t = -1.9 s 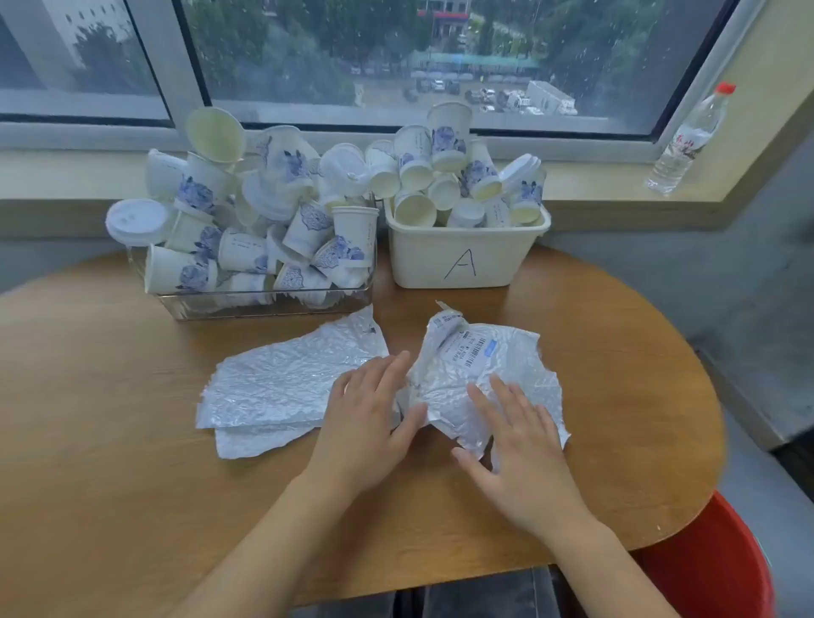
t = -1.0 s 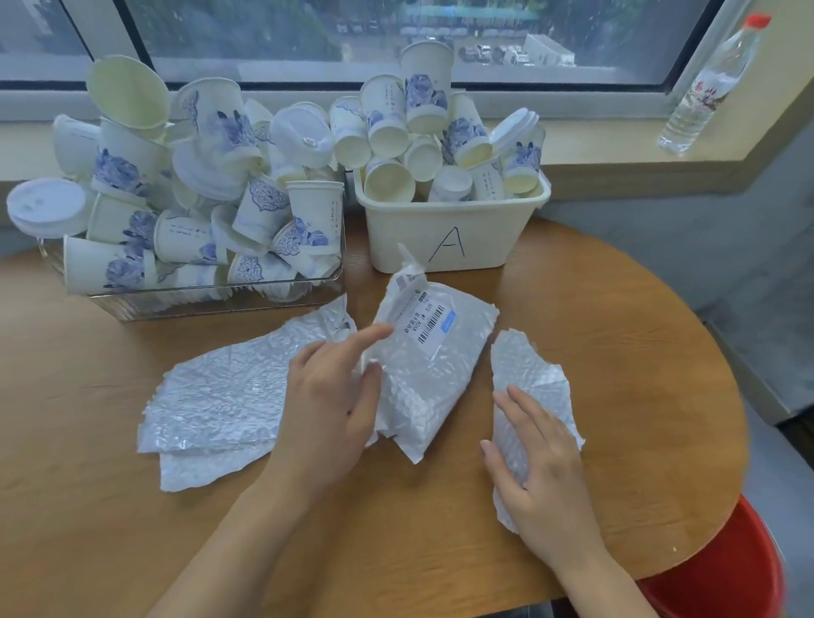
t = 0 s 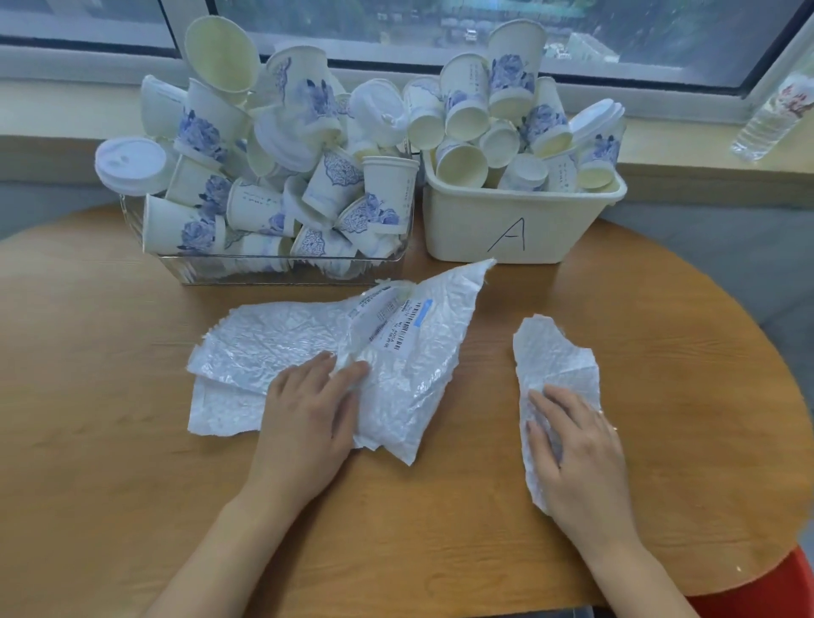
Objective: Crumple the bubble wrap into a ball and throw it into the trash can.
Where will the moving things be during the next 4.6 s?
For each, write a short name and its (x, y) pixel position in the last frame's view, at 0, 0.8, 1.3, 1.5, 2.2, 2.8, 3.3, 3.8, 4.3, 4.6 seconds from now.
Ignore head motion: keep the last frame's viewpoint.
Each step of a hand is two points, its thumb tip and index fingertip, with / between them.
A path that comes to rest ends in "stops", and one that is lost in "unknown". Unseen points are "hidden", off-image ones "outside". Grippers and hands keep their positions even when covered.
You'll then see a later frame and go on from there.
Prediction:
large white bubble wrap sheet: (273, 350) (299, 369) (300, 368) (291, 370) (269, 385) (307, 343) (314, 345) hidden hidden hidden
bubble wrap mailer with barcode label: (407, 357) (412, 363) (423, 366) (411, 362) (321, 394) (383, 357) (371, 359) (474, 346) (708, 403) outside
small bubble wrap piece: (556, 389) (455, 370) (472, 393) (466, 388) (376, 369) (349, 403) (368, 462) (409, 424) (648, 427) outside
left hand: (349, 397)/(359, 371) (393, 402)/(399, 378) (432, 407)/(416, 363) (421, 405)/(404, 361) (242, 365)/(255, 350) (362, 415)/(333, 321) (351, 408)/(384, 366) (384, 372)/(408, 323) (635, 477)/(615, 378) (769, 512)/(779, 443)
right hand: (535, 421)/(529, 398) (444, 396)/(438, 379) (467, 395)/(520, 350) (476, 379)/(518, 340) (395, 351)/(398, 324) (360, 392)/(383, 319) (382, 398)/(401, 318) (446, 392)/(437, 349) (621, 461)/(660, 370) (776, 501)/outside

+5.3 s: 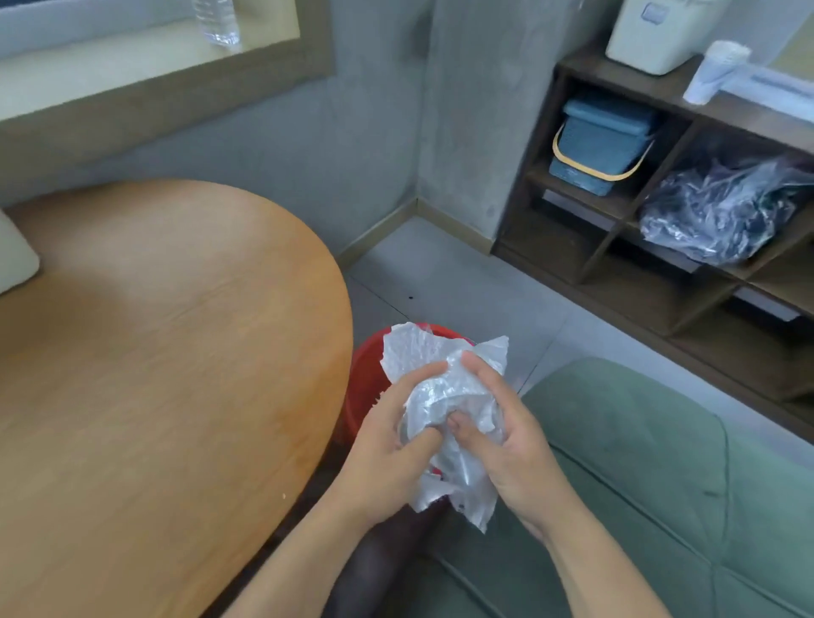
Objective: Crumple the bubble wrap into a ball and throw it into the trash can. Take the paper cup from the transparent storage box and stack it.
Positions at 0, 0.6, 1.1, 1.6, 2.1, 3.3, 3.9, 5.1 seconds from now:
bubble wrap mailer with barcode label: (464, 408) (458, 389) (447, 390) (418, 399) (401, 480) hidden hidden hidden
small bubble wrap piece: (439, 401) (440, 387) (428, 406) (396, 401) (395, 497) hidden hidden hidden
left hand: (432, 427)/(448, 370) (418, 420)/(411, 376) (403, 436)/(397, 399) (422, 443)/(428, 403) (379, 431)/(379, 364) outside outside unknown
right hand: (448, 413)/(459, 356) (459, 392)/(454, 367) (443, 406)/(440, 377) (437, 413)/(437, 380) (394, 379)/(393, 322) outside outside unknown

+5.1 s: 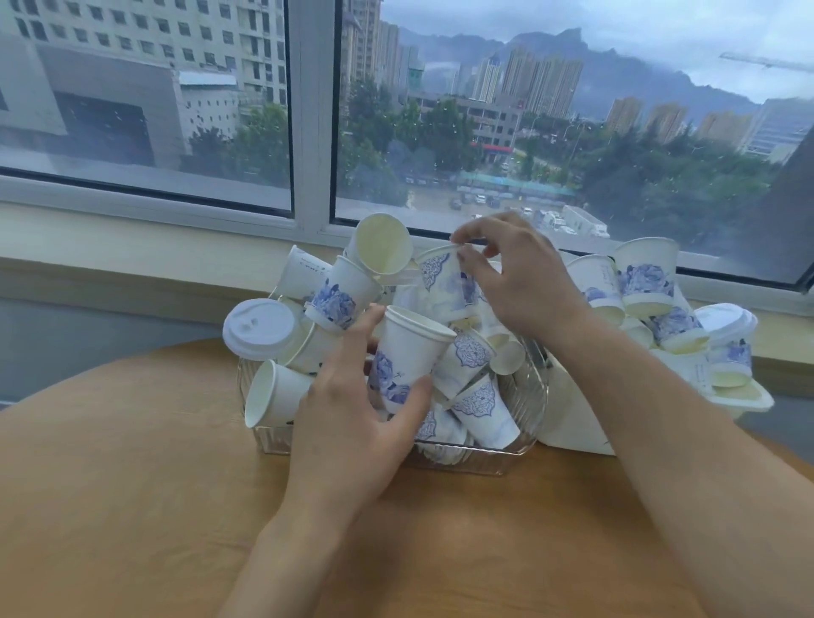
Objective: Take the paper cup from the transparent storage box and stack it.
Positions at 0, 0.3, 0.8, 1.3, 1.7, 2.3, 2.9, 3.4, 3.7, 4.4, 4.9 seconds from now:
blue-flowered paper cup: (407, 361) (411, 362) (414, 368) (409, 365) (371, 341) (318, 329) (329, 331) (357, 340) (358, 342) (247, 313) (229, 320)
blue-flowered paper cup: (446, 280) (454, 287) (435, 282) (423, 310) (388, 302) hidden hidden hidden hidden hidden hidden
blue-flowered paper cup: (380, 245) (380, 245) (380, 245) (380, 245) (380, 245) (377, 247) (407, 219) (394, 272) (381, 291) hidden hidden
left hand: (429, 382)/(389, 309) (433, 384)/(393, 313) (437, 385)/(394, 312) (431, 383)/(388, 306) (394, 368)/(356, 280) (347, 353)/(286, 272) (357, 360)/(291, 277) (383, 371)/(321, 279) (386, 372)/(333, 276) (278, 347)/(226, 257) (257, 347)/(212, 282)
right hand: (462, 245)/(453, 242) (466, 250)/(462, 256) (477, 263)/(470, 270) (459, 303)/(450, 309) (416, 304)/(405, 307) (378, 284)/(365, 206) (388, 237)/(404, 167) (397, 271)/(401, 219) (374, 305)/(377, 249) (373, 266)/(373, 252) (362, 274)/(361, 274)

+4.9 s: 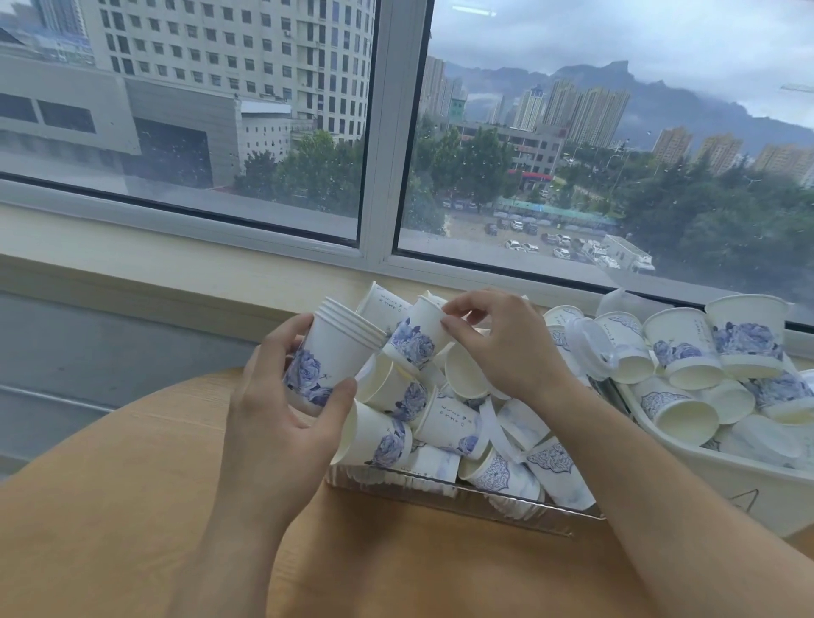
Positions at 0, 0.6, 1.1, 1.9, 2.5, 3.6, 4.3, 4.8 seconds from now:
blue-flowered paper cup: (328, 359) (351, 364) (355, 435) (273, 499) (289, 496) (320, 518) stops
blue-flowered paper cup: (418, 333) (432, 285) (382, 392) hidden hidden hidden hidden hidden
blue-flowered paper cup: (373, 437) (373, 437) (354, 442) (333, 448) (356, 446) (340, 467) (328, 477) hidden
left hand: (348, 386)/(315, 322) (368, 393)/(340, 321) (375, 472)/(329, 377) (296, 529)/(270, 427) (313, 518)/(269, 425) (337, 547)/(316, 440) (338, 545)/(312, 437) (336, 544)/(306, 436)
right hand: (445, 316)/(443, 315) (473, 277)/(469, 275) (431, 383)/(415, 384) (345, 449)/(347, 404) (380, 471)/(379, 462) (385, 466)/(385, 452) (372, 471)/(379, 457) (385, 406)/(372, 398)

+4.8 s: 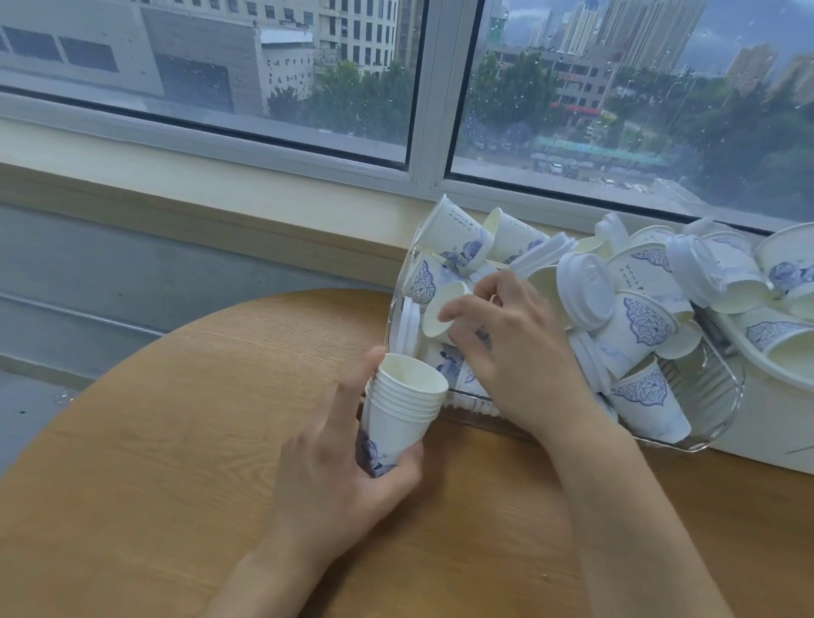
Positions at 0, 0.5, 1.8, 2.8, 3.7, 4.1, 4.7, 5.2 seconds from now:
blue-flowered paper cup: (397, 431) (411, 442) (424, 449) (425, 449) (431, 457) (489, 482) (502, 473) (481, 465)
blue-flowered paper cup: (455, 312) (471, 353) (463, 406) hidden hidden hidden hidden hidden
blue-flowered paper cup: hidden hidden (530, 346) (507, 331) (461, 395) hidden hidden hidden
white plastic cup lid: (585, 291) (585, 291) (585, 291) (585, 291) (585, 291) (585, 291) (596, 356) (525, 357)
left hand: (413, 456)/(381, 350) (430, 469)/(405, 360) (438, 485)/(423, 375) (440, 488)/(423, 376) (444, 489)/(424, 373) (510, 510)/(476, 383) (523, 500)/(489, 385) (502, 496)/(468, 383)
right hand: (457, 326)/(443, 318) (522, 358)/(507, 351) (507, 377)/(495, 324) (527, 359)/(537, 356) (512, 390)/(498, 400) (603, 375)/(569, 419) (590, 370)/(595, 347) (530, 392)/(513, 352)

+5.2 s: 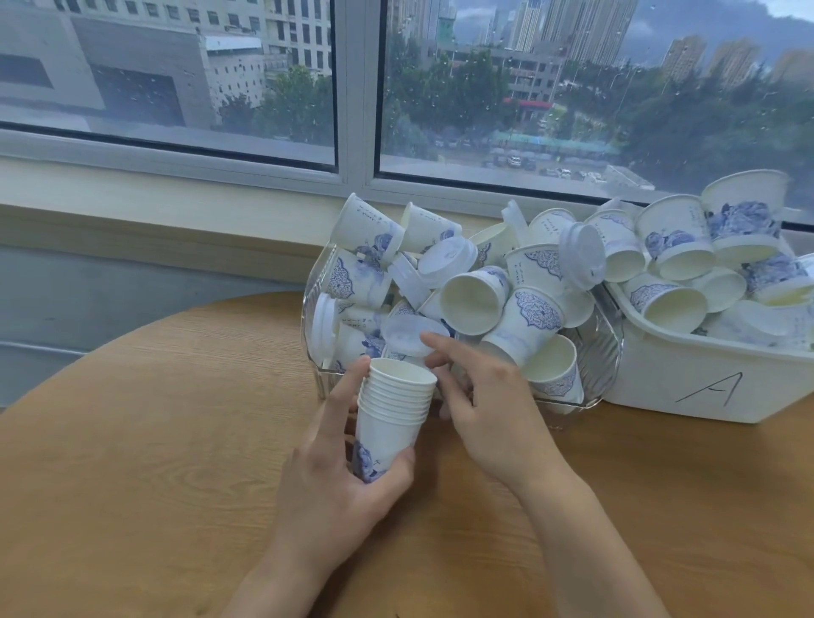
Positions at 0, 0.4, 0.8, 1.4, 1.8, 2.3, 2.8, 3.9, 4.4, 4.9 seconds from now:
blue-flowered paper cup: (387, 440) (397, 443) (400, 444) (401, 447) (404, 449) (396, 444) (361, 431) (273, 404) (283, 411) (283, 411)
blue-flowered paper cup: (474, 301) (474, 301) (477, 300) (484, 291) (450, 342) (415, 362) (363, 354) (266, 338) (276, 352) (276, 352)
blue-flowered paper cup: (524, 324) (524, 324) (524, 324) (524, 324) (524, 324) (524, 324) (524, 324) (524, 324) (524, 324) (510, 430)
left hand: (410, 466)/(371, 365) (417, 466)/(384, 368) (425, 473)/(386, 368) (422, 474)/(385, 370) (422, 471)/(385, 366) (418, 464)/(363, 354) (385, 439)/(330, 346) (295, 397)/(229, 324) (328, 400)/(260, 331) (482, 460)/(472, 396)
right hand: (438, 369)/(421, 334) (479, 335)/(474, 325) (491, 339)/(496, 303) (506, 317)/(527, 284) (489, 344)/(482, 315) (444, 362)/(436, 350) (397, 358)/(390, 337) (356, 422)/(359, 372) (465, 418)/(480, 368) (486, 440)/(548, 384)

